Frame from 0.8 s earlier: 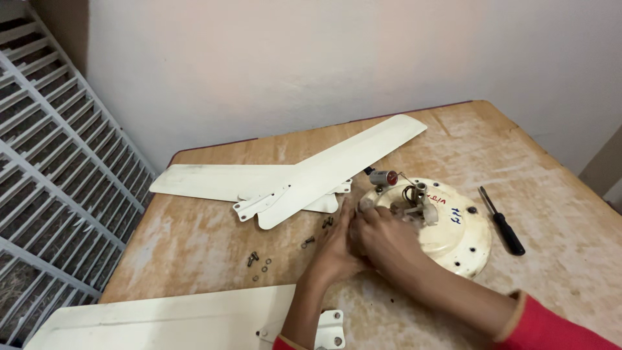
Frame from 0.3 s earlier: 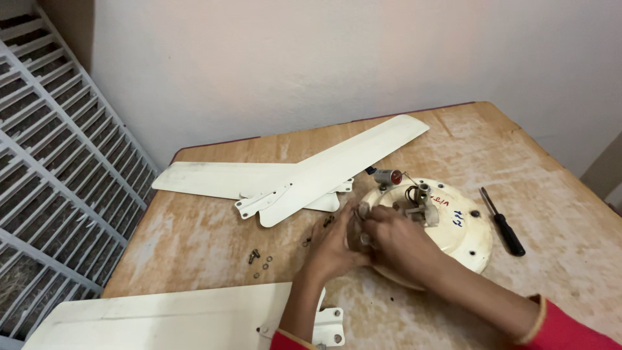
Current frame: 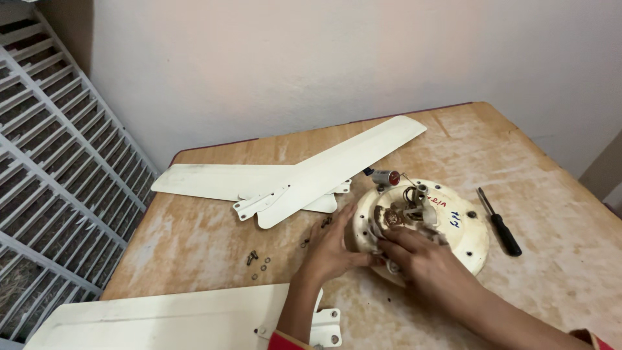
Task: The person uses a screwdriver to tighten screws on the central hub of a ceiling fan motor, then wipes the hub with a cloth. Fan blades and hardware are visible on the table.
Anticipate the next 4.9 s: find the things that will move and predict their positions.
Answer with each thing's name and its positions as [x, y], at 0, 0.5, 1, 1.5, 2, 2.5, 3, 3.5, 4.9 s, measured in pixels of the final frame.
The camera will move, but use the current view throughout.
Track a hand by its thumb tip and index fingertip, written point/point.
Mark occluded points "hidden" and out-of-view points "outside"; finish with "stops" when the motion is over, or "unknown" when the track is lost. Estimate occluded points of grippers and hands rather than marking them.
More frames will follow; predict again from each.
small grey cleaning cloth: [397, 243] [437, 256] [421, 251] [476, 228] [449, 206] [462, 238] [412, 238] [444, 203] [453, 251]
left hand: [378, 267]/[352, 200] [391, 268]/[368, 210] [380, 242]/[375, 217] [402, 254]/[369, 210] [402, 249]/[368, 208] [404, 247]/[373, 205] [382, 228]/[373, 204] [390, 233]/[374, 202] [376, 226]/[377, 202]
right hand: [396, 274]/[379, 241] [441, 287]/[416, 254] [414, 283]/[398, 252] [472, 237]/[474, 225] [446, 213]/[442, 199] [443, 254]/[431, 232] [392, 265]/[383, 235] [445, 213]/[442, 200] [461, 269]/[441, 252]

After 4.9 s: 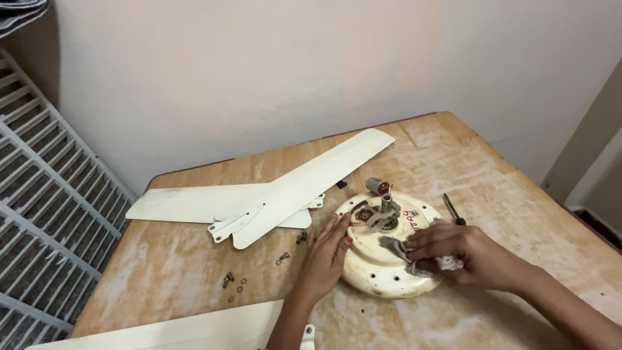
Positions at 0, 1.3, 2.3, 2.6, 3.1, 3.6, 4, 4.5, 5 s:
small grey cleaning cloth: [420, 255] [397, 196] [400, 258] [427, 225] [405, 205] [424, 238] [404, 194] [417, 222] [433, 231]
left hand: [348, 236]/[348, 213] [385, 256]/[354, 215] [365, 242]/[358, 210] [387, 254]/[363, 215] [380, 259]/[359, 213] [410, 261]/[384, 236] [407, 262]/[393, 242] [372, 259]/[378, 242] [395, 253]/[376, 227]
right hand: [429, 272]/[409, 257] [397, 206]/[387, 189] [393, 293]/[380, 267] [429, 236]/[418, 217] [402, 214]/[390, 198] [417, 245]/[410, 225] [404, 204]/[392, 190] [424, 231]/[409, 211] [427, 232]/[423, 222]

